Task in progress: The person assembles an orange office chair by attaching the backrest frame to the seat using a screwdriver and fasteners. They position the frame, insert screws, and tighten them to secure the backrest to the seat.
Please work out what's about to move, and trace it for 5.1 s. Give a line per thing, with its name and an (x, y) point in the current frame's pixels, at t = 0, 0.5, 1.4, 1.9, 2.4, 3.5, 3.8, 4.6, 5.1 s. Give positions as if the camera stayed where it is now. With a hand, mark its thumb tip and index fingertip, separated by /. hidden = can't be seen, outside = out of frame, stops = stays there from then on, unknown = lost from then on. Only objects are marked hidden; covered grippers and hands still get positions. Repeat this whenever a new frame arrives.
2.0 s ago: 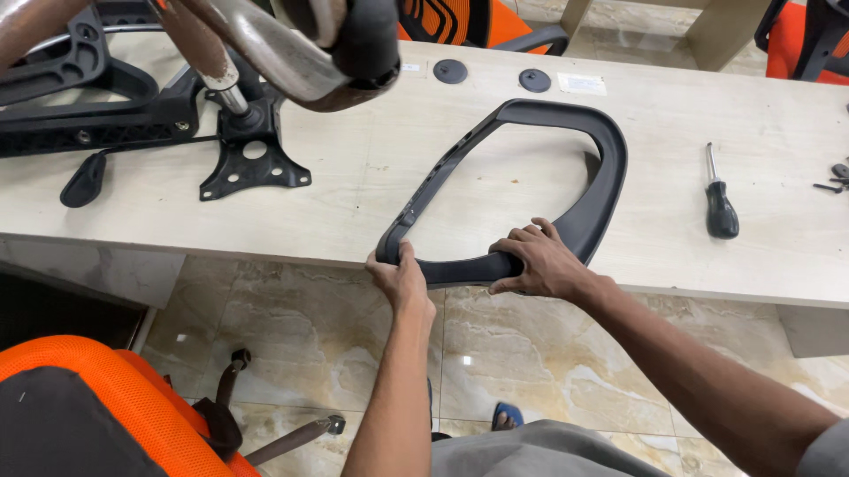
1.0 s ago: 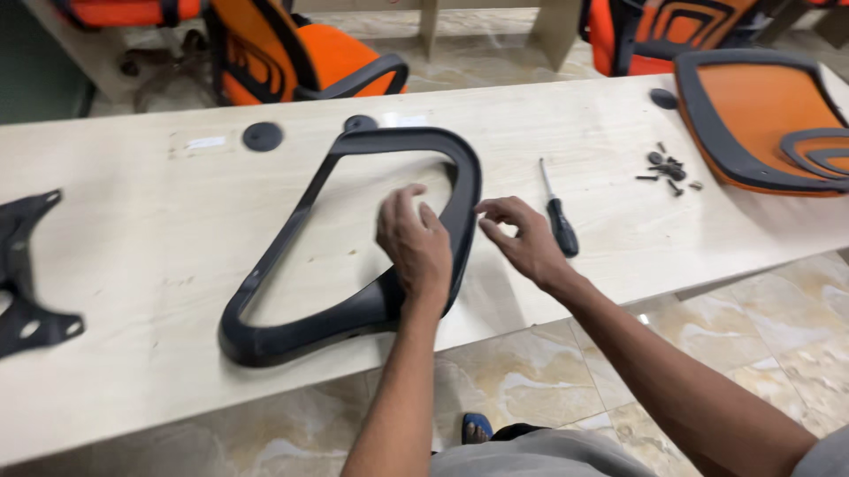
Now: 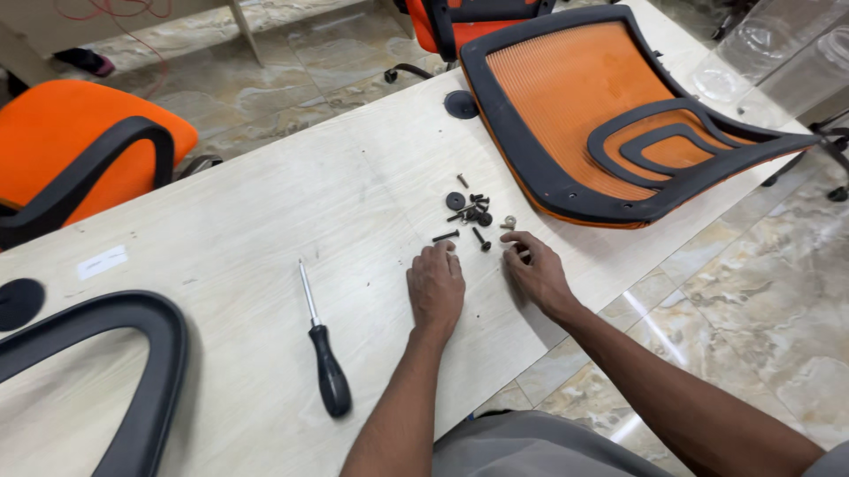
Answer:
long black bolt: (446, 236) (458, 223) (453, 233) (457, 235) (451, 240) (448, 236) (447, 238) (449, 233) (453, 230)
long black bolt with washer: (480, 238) (480, 238) (495, 230) (506, 226) (519, 231) stops
dark metal bolt with washer: hidden hidden hidden hidden hidden (483, 205) (483, 191) (521, 229) (515, 233)
left hand: (456, 259)/(450, 250) (472, 225)/(456, 217) (461, 232)/(449, 226) (484, 249)/(473, 233) (459, 242)/(450, 239) (461, 240)/(449, 234) (461, 238)/(450, 236) (471, 227)/(454, 223) (471, 228)/(461, 226)
right hand: (505, 251)/(504, 239) (485, 218)/(480, 203) (498, 248)/(495, 240) (502, 241)/(495, 238) (497, 229)/(491, 226) (481, 206)/(479, 201) (494, 195)/(492, 193) (529, 234)/(526, 231) (523, 237)/(520, 235)

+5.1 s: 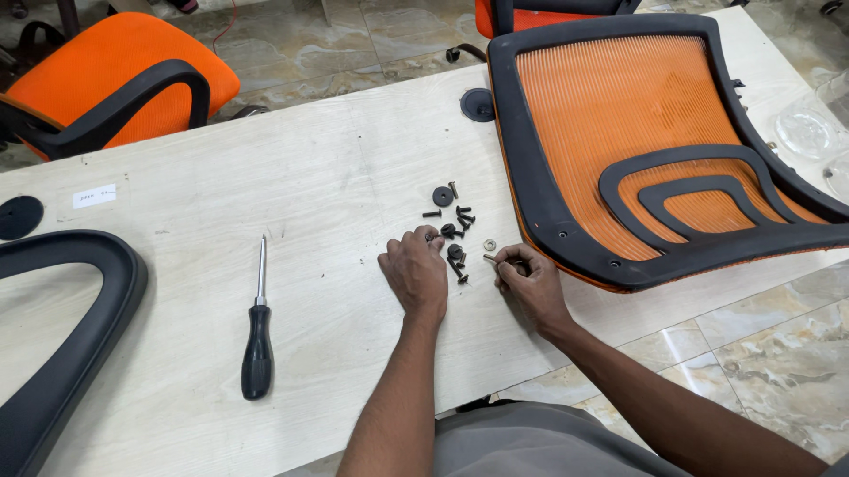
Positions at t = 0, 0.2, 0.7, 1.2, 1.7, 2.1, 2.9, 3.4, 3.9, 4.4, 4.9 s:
long black bolt: (430, 238) (428, 243) (421, 250) (415, 250) (405, 233) (413, 222) (420, 223) (424, 229) (419, 238) hidden hidden
dark metal bolt with washer: (491, 258) (492, 258) (437, 195) (453, 195) (439, 237) (448, 223) (446, 213) (448, 216) (456, 217) (443, 238) (430, 260)
left hand: (442, 243)/(435, 238) (444, 245)/(435, 246) (439, 248)/(432, 254) (421, 250)/(423, 251) (421, 226)/(428, 235) (433, 218)/(434, 213) (437, 219)/(441, 209) (443, 224)/(448, 212) (434, 224)/(442, 224) (411, 235)/(416, 246) (416, 240)/(417, 248)
right hand: (498, 265)/(497, 262) (502, 265)/(500, 255) (435, 184)/(434, 185) (451, 184)/(447, 183) (449, 244)/(448, 238) (460, 231)/(457, 224) (450, 222)/(452, 215) (449, 223)/(448, 213) (456, 227)/(459, 223) (433, 289)/(437, 291) (465, 283)/(466, 264)

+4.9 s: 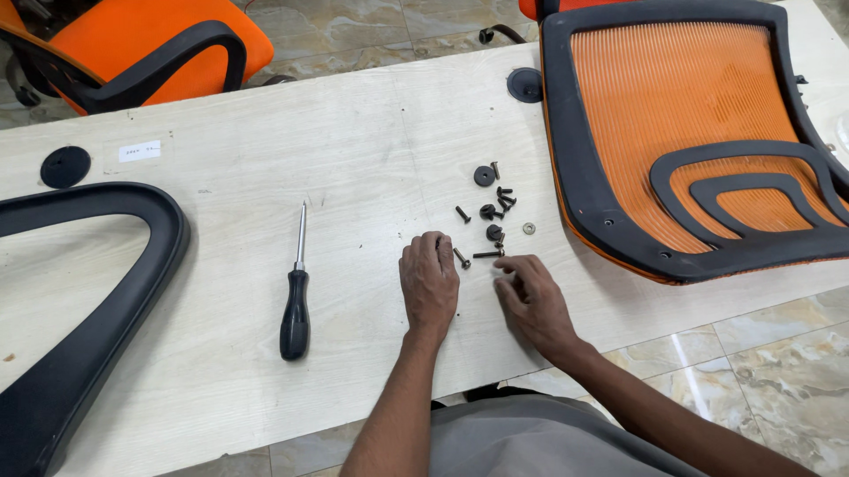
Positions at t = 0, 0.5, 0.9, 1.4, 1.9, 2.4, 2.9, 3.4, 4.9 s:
dark metal bolt with washer: (460, 258) (475, 265) hidden hidden hidden hidden hidden (468, 257) (372, 316)
small silver washer: (528, 228) (528, 228) (528, 228) (528, 228) (535, 231) (529, 240) (522, 239) (512, 237) (499, 256)
left hand: (449, 238)/(447, 245) (490, 269)/(477, 248) (475, 268)/(481, 257) (480, 264)/(478, 253) (477, 260)/(470, 242) (470, 256)/(466, 241) (467, 256)/(465, 240) (465, 257)/(462, 239) (371, 321)/(378, 310)
right hand: (495, 284)/(496, 265) (503, 273)/(505, 250) (498, 279)/(503, 259) (523, 232)/(521, 222) (531, 236)/(537, 227) (527, 240)/(528, 243) (528, 231)/(524, 234) (504, 252)/(512, 232) (381, 315)/(380, 296)

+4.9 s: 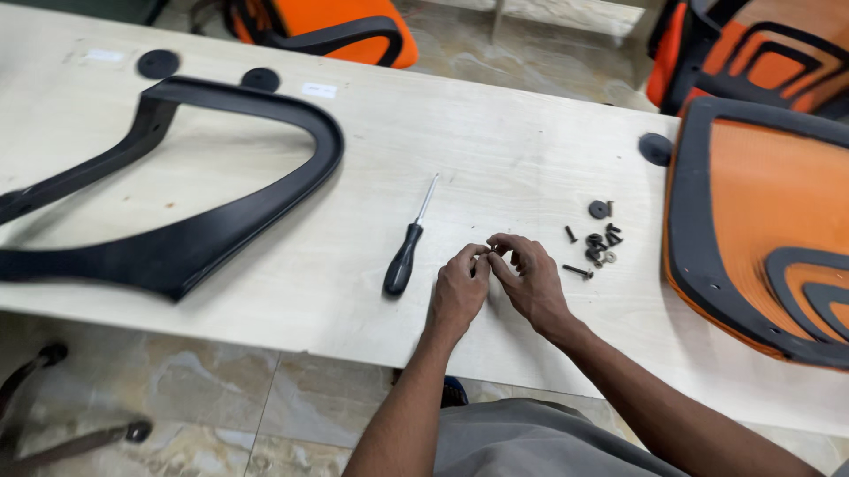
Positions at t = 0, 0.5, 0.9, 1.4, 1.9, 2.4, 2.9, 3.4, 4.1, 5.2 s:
black plastic loop armrest: (166, 188) (166, 188) (166, 188) (166, 188) (166, 188) (187, 167) (168, 176) (4, 248) outside outside
dark metal bolt with washer: (483, 256) (360, 331) (249, 377) (132, 408) (5, 328) hidden hidden hidden hidden hidden
left hand: (485, 257)/(486, 256) (348, 320)/(363, 318) (231, 364)/(262, 367) (124, 402)/(145, 404) (4, 333)/(6, 315) outside outside outside outside outside
right hand: (491, 257)/(492, 244) (370, 334)/(359, 331) (249, 377)/(246, 378) (131, 406)/(137, 403) (6, 226)/(8, 226) outside outside outside outside outside

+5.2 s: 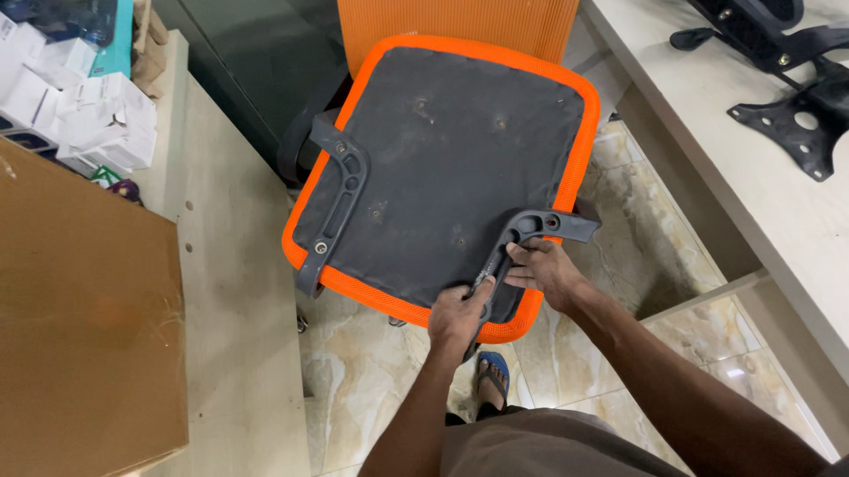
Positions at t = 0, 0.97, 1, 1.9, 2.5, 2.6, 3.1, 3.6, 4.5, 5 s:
black plastic loop armrest: (520, 252) (512, 238) (514, 238) (517, 226) (507, 233) (509, 235) (497, 231) stops
left hand: (491, 280)/(478, 303) (472, 259)/(462, 264) (473, 259)/(462, 264) (489, 256)/(481, 263) (475, 262)/(465, 265) (474, 261)/(465, 265) (463, 259)/(455, 259) (462, 259)/(452, 260) (464, 263)/(453, 262) (463, 254)/(453, 264)
right hand: (512, 245)/(511, 250) (497, 232)/(503, 242) (499, 233)/(505, 243) (526, 268)/(506, 282) (555, 232)/(523, 242) (524, 223)/(508, 230) (525, 223)/(509, 226) (544, 204)/(521, 216) (545, 217)/(519, 234) (557, 222)/(523, 235)

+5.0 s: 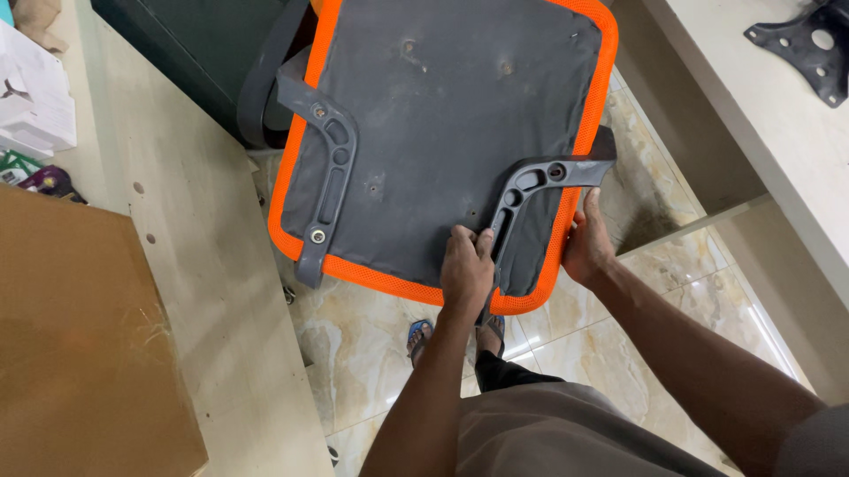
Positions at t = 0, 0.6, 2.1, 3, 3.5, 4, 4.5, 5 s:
black plastic loop armrest: (520, 199) (519, 206) (536, 203) (546, 204) (550, 205) (544, 200) stops
left hand: (489, 233)/(474, 242) (430, 237)/(435, 251) (450, 277)/(447, 284) (452, 270)/(459, 294) stops
right hand: (600, 191)/(551, 201) (571, 221)/(546, 227) (481, 319)/(505, 315) (492, 316)/(538, 312) (508, 255)/(556, 215) (508, 256)/(552, 212) (496, 254)/(546, 210) (527, 294)/(563, 268)

